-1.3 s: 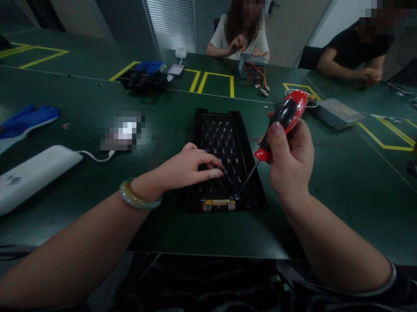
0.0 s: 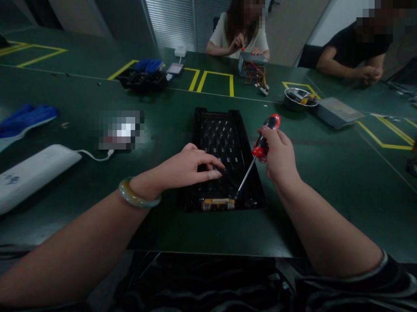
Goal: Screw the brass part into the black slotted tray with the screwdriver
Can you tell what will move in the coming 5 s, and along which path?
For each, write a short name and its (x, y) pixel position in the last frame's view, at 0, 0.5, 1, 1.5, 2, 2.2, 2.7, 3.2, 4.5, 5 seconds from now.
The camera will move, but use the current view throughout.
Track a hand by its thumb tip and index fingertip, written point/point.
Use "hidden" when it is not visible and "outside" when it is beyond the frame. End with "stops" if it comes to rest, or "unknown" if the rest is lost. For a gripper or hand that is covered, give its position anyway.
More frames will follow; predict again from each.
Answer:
red and black screwdriver: (262, 146) (270, 144) (281, 144) (279, 144) (282, 149) (281, 150) (284, 157) (279, 151) hidden hidden
left hand: (221, 177)/(224, 170) (222, 177)/(226, 173) (227, 200)/(238, 201) (227, 200)/(236, 200) stops
right hand: (263, 126)/(261, 135) (276, 123)/(268, 126) (286, 129)/(281, 124) (286, 128)/(281, 124) (287, 136)/(289, 124) (288, 141)/(288, 123) (282, 178)/(283, 133) (291, 159)/(298, 120) unknown

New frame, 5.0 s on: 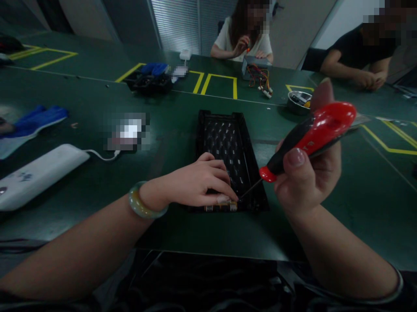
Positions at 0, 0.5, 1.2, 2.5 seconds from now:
red and black screwdriver: hidden hidden (236, 145) (237, 156)
left hand: (230, 203)/(236, 202) (229, 201)/(237, 201) (215, 154)/(220, 154) (208, 145)/(214, 144)

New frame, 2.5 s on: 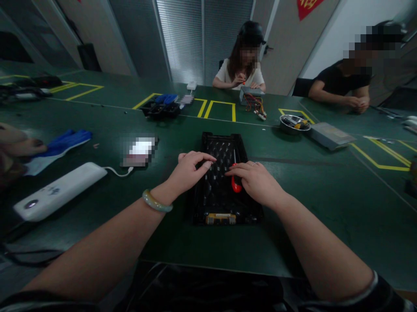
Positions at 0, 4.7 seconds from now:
red and black screwdriver: (235, 172) (382, 211)
black slotted tray: (223, 177) (363, 209)
brass part: (221, 218) (377, 250)
left hand: (210, 163)/(215, 162) (203, 162)/(194, 167)
right hand: (245, 176)/(227, 174) (384, 205)/(400, 205)

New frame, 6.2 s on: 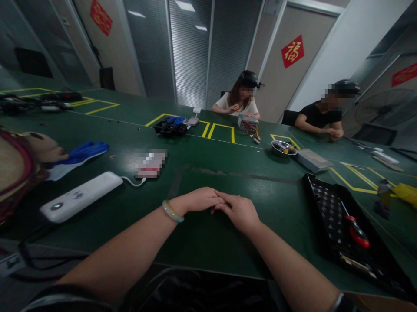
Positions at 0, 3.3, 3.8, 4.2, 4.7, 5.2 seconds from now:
brass part: (357, 265) (348, 261) (354, 263) (352, 263) (350, 259) (351, 259)
right hand: (217, 205)/(215, 191) (368, 264)/(356, 257) (370, 265)/(356, 257) (364, 263)/(358, 266) (371, 268)/(360, 267) (368, 262)/(360, 265)

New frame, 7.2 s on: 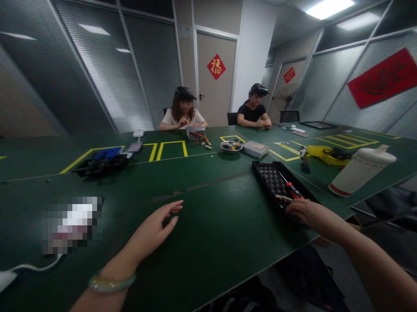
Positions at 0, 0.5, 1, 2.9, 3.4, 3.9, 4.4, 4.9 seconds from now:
red and black screwdriver: (291, 187) (291, 187) (276, 185) (166, 200) stops
black slotted tray: (282, 188) (283, 191) (268, 188) (177, 213) stops
brass part: (284, 199) (284, 199) (267, 196) (171, 225) (170, 223) (170, 222) (171, 217) (183, 244)
left hand: (177, 217)/(181, 203) (176, 218)/(182, 202) (173, 211)/(176, 197) (170, 222)/(170, 223) (168, 220)/(169, 223) (169, 219)/(167, 222) (169, 217)/(169, 219) (178, 242)/(177, 248)
right hand: (293, 210)/(286, 213) (301, 190)/(309, 193) (282, 185)/(281, 191) unknown

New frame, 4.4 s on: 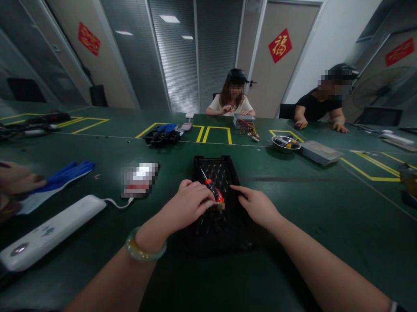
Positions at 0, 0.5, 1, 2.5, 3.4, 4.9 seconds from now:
red and black screwdriver: (211, 186) (211, 186) (211, 186) (211, 186) (211, 186) (247, 183)
brass part: (217, 205) (227, 239) (228, 242) (228, 242) (215, 244) (222, 248)
left hand: (214, 203)/(213, 205) (222, 235)/(220, 241) (223, 238)/(221, 244) (227, 241)/(226, 247) (205, 188)/(201, 175) (200, 187)/(201, 175)
right hand: (240, 197)/(232, 187) (246, 196)/(238, 188) (248, 195)/(239, 187) (247, 196)/(239, 187) (223, 243)/(220, 246) (247, 169)/(249, 175)

